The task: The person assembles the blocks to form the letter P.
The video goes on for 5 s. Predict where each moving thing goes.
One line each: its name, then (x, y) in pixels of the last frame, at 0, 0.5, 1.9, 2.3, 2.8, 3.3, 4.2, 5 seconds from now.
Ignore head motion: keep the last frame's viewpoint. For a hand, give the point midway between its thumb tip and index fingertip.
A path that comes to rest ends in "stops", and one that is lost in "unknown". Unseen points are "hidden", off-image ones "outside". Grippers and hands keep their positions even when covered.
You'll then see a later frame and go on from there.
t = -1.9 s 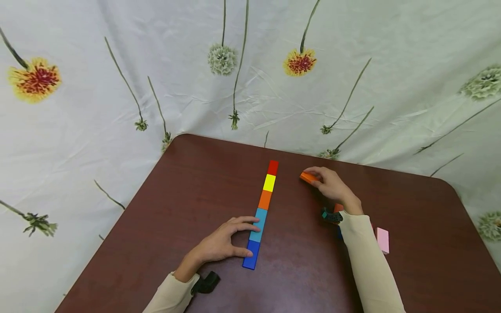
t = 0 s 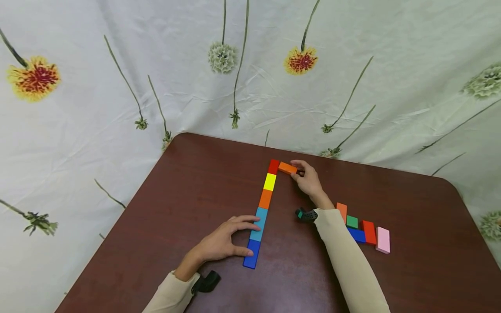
salmon-orange rectangular block: (342, 210) (342, 210) (342, 210) (342, 213) (337, 211) (332, 203) (312, 181) (306, 177)
right hand: (281, 168) (280, 169) (326, 206) (326, 210) (324, 208) (323, 204) (303, 183) (291, 175)

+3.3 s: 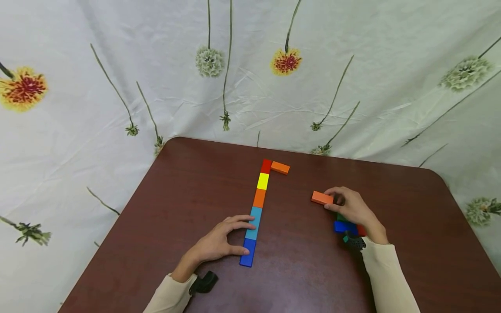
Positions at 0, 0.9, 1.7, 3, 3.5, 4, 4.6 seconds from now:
salmon-orange rectangular block: (323, 199) (303, 178) (297, 175) stops
right hand: (315, 200) (295, 180) (283, 173) (292, 177) (315, 202) (333, 224) (330, 230)

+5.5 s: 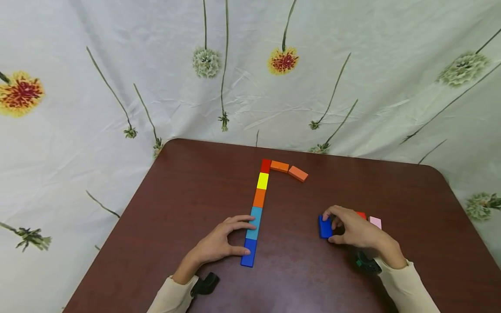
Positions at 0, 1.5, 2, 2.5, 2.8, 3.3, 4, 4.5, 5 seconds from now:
dark blue rectangular block: (325, 227) (310, 189) stops
right hand: (315, 229) (301, 193) (302, 192) (302, 192) (305, 188) (322, 196) (344, 216) (346, 223) (349, 223)

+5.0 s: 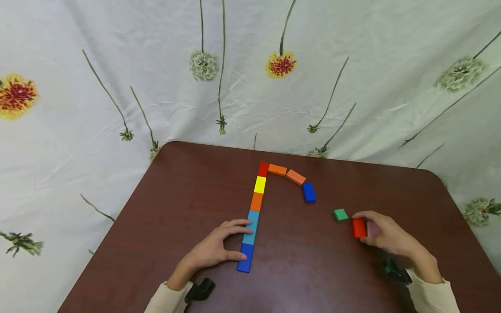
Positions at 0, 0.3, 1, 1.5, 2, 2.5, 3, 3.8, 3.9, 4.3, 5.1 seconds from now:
red rectangular block: (359, 228) (356, 227) (346, 217) (325, 216) (312, 213) (309, 214) (307, 211) stops
right hand: (347, 228) (345, 227) (332, 218) (311, 215) (298, 212) (303, 212) (303, 212) (310, 208) (315, 208) (340, 216) (355, 230)

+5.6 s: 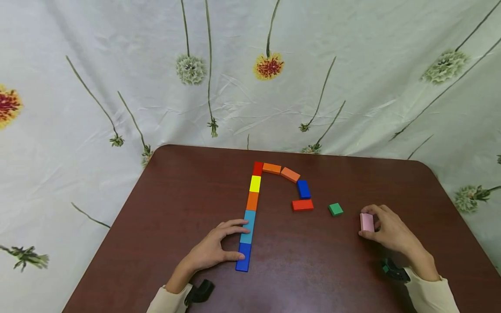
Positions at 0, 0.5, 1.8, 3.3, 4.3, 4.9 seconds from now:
pink rectangular block: (366, 223) (359, 213) (291, 198) (280, 204) stops
right hand: (350, 223) (343, 212) (280, 199) (275, 205) (279, 204) (298, 205)

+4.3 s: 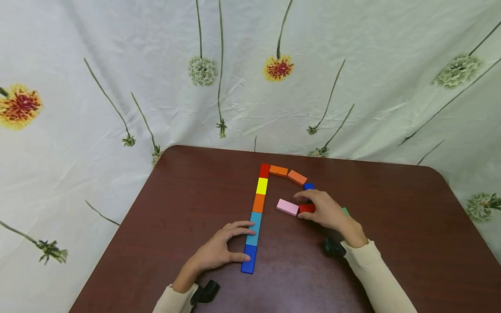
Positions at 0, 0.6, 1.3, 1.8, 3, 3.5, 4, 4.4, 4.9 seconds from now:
small green square block: (346, 211) (346, 211) (346, 211) (346, 211) (346, 211) (346, 211) (343, 212) (340, 211) (328, 205)
right hand: (286, 206) (305, 207) (306, 205) (288, 209) (311, 208) (327, 215) (327, 214) (324, 212) (313, 206)

